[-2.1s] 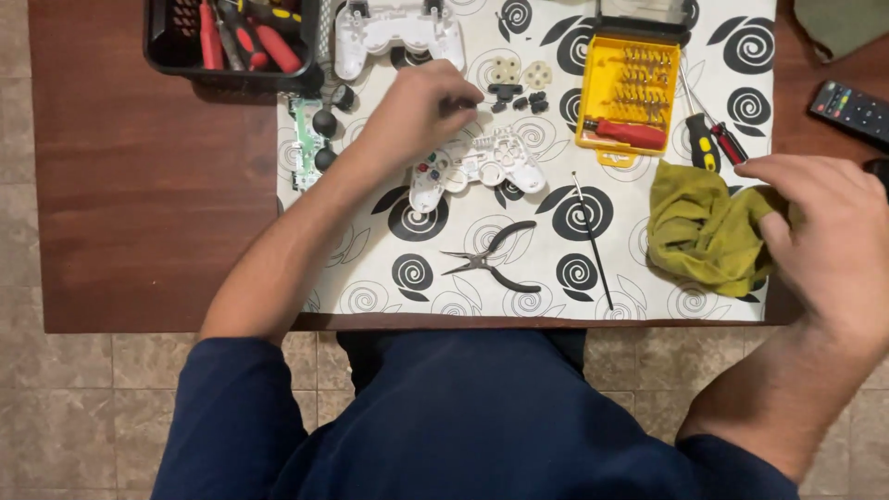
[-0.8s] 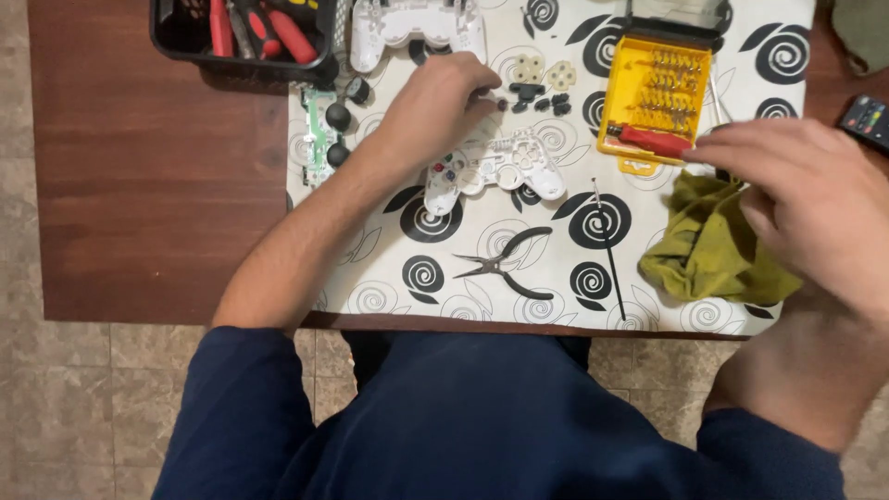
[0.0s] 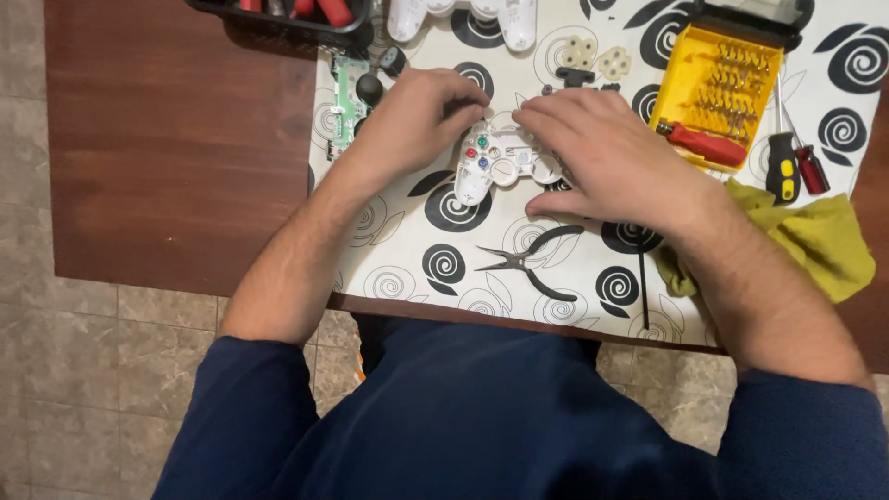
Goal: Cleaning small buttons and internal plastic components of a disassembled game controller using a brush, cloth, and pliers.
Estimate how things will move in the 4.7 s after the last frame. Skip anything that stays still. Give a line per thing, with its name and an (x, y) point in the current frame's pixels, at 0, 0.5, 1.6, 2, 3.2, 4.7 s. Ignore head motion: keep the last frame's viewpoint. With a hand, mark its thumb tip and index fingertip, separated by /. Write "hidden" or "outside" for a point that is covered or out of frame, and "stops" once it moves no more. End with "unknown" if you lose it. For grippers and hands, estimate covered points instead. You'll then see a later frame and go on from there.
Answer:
black needle-nose pliers: (525, 262) (525, 262) (519, 112) (506, 119) (499, 117) (645, 110)
small green button: (482, 142) (482, 142) (482, 142) (482, 142) (485, 143) (538, 130)
left hand: (483, 110)/(488, 106) (485, 111)/(488, 105) (483, 109)/(490, 106) (483, 110)/(488, 107) (483, 109)/(489, 106) (535, 140)/(535, 120)
right hand: (529, 216)/(514, 113) (549, 305)/(548, 245) (531, 143)/(530, 55) (511, 148)/(509, 62) (493, 144)/(500, 71) (727, 125)/(729, 35)

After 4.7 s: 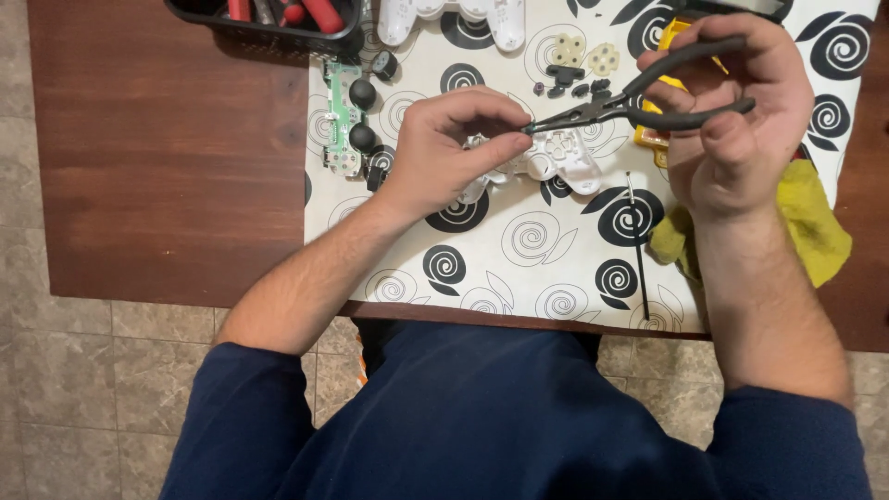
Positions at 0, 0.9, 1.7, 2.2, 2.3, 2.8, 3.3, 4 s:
black needle-nose pliers: (632, 106) (577, 229) (532, 243) stops
thin black paintbrush: (638, 246) (638, 246) (638, 247) (645, 191) (638, 151) (684, 137) (680, 145) (661, 149)
small green button: (528, 129) (526, 137) (525, 139) (524, 138) (520, 133) (517, 132) (517, 131) (508, 118)
left hand: (526, 140)/(525, 119) (525, 151)/(524, 131) (526, 151)/(529, 128) (526, 150)/(531, 127) (521, 143)/(523, 122) (521, 147)/(520, 104) (517, 146)/(518, 107) (505, 125)/(516, 103)
right hand: (712, 118)/(710, 30) (616, 283)/(638, 196) (609, 230)/(634, 210) (657, 163)/(639, 152) (616, 167)/(622, 121) (593, 115)/(567, 124) (588, 130)/(562, 138) (573, 116)/(561, 119)

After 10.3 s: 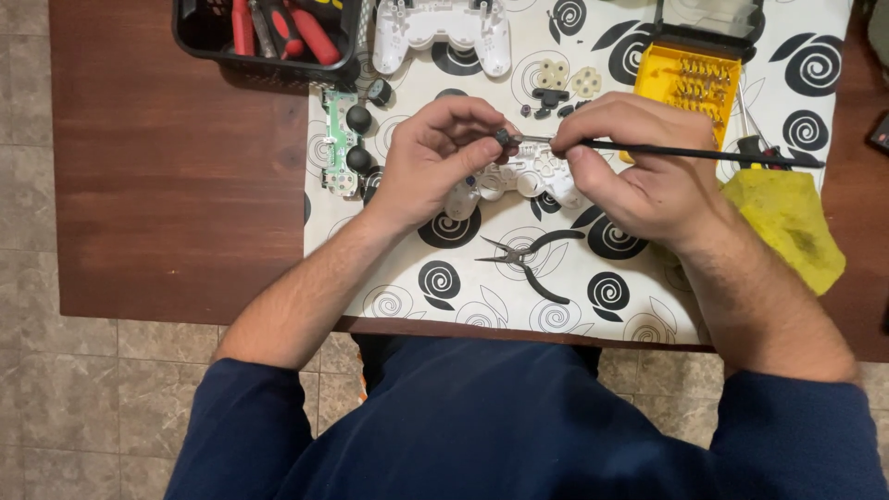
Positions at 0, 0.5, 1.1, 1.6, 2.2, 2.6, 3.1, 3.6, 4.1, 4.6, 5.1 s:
thin black paintbrush: (664, 150) (655, 153) (648, 157) (646, 156) (656, 152) (650, 151) (648, 154) (642, 156) (631, 158) (629, 160) (623, 164)
right hand: (573, 141)/(557, 141) (568, 143)/(551, 142) (563, 138)/(548, 140) (558, 143)/(543, 146) (571, 142)/(553, 142) (565, 141)/(548, 140) (561, 145)/(543, 144) (560, 145)/(542, 148) (553, 148)/(537, 147) (552, 146)/(537, 147) (547, 153)/(531, 151)

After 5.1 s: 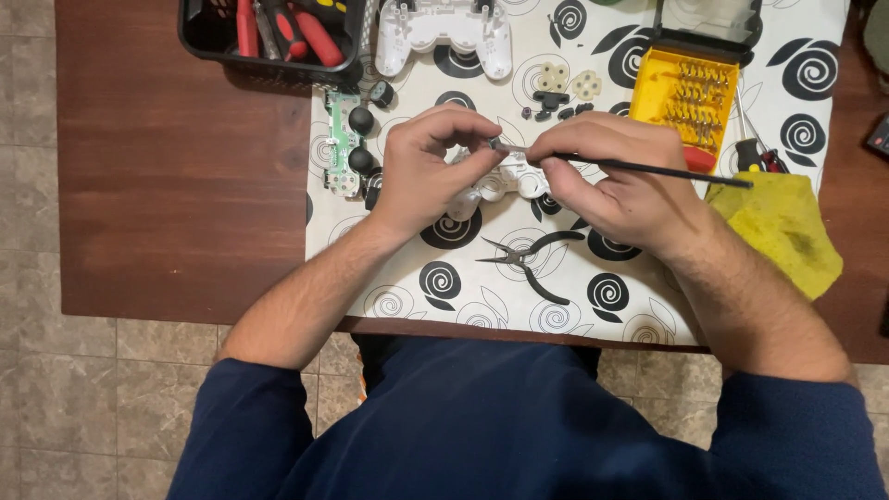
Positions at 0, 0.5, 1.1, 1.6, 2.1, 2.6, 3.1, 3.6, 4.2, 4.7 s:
thin black paintbrush: (622, 165) (621, 166) (640, 156) (633, 154) (636, 152) (634, 150) (714, 136) (751, 154) (677, 221) (564, 242)
small green button: (495, 143) (494, 142) (492, 140) (492, 142) (500, 149) (501, 153) (491, 122) hidden hidden (511, 117)
left hand: (496, 147)/(498, 133) (500, 147)/(498, 132) (505, 151)/(501, 129) (505, 153)/(503, 132) (509, 155)/(511, 136) (517, 165)/(508, 146) (497, 130)/(493, 121) (497, 119)/(514, 110) (514, 128)/(505, 118) (488, 123)/(480, 114)
right hand: (547, 153)/(531, 152) (548, 156)/(532, 154) (561, 148)/(541, 150) (565, 140)/(542, 144) (562, 148)/(544, 147) (563, 148)/(545, 154) (620, 132)/(604, 135) (648, 150)/(636, 150) (596, 232)/(577, 217) (568, 257)/(571, 254)

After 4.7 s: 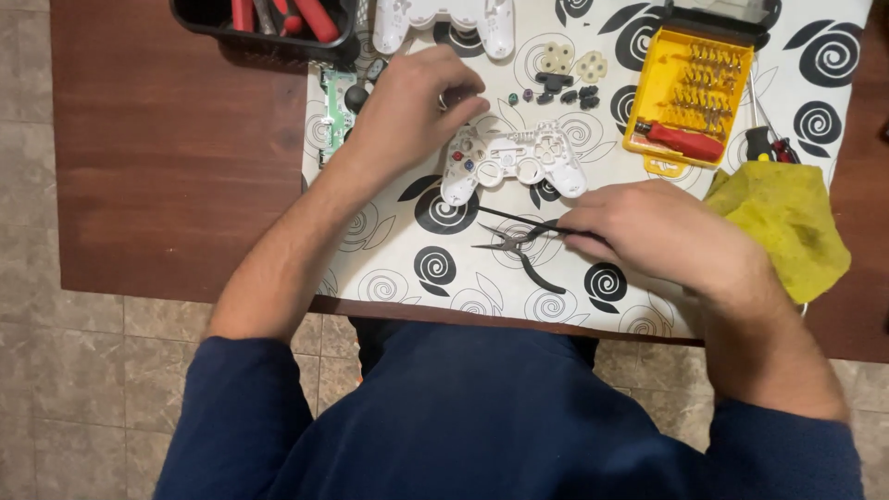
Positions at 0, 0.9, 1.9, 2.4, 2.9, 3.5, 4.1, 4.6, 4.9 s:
black needle-nose pliers: (520, 247) (523, 248) (484, 145) (477, 151) (479, 153) (476, 154) (495, 137) (530, 133) (543, 142)
thin black paintbrush: (558, 229) (541, 209) stops
small blue button: (468, 164) (468, 164) (468, 164) (468, 164) (468, 164) (468, 167) (472, 151) (487, 141) (489, 141)
left hand: (487, 105)/(479, 95) (463, 116)/(458, 112) (452, 193)/(461, 127) (451, 193)/(462, 128) (451, 192)/(462, 127) (451, 193)/(462, 127) (463, 179)/(472, 115) (492, 152)/(490, 133) (490, 148)/(490, 131)
right hand: (566, 245)/(568, 242) (553, 302)/(548, 263) (498, 176)/(489, 102) (487, 196)/(477, 115) (487, 190)/(483, 113) (485, 185)/(478, 113) (512, 163)/(520, 81) (564, 168)/(586, 73) (597, 198)/(616, 106)

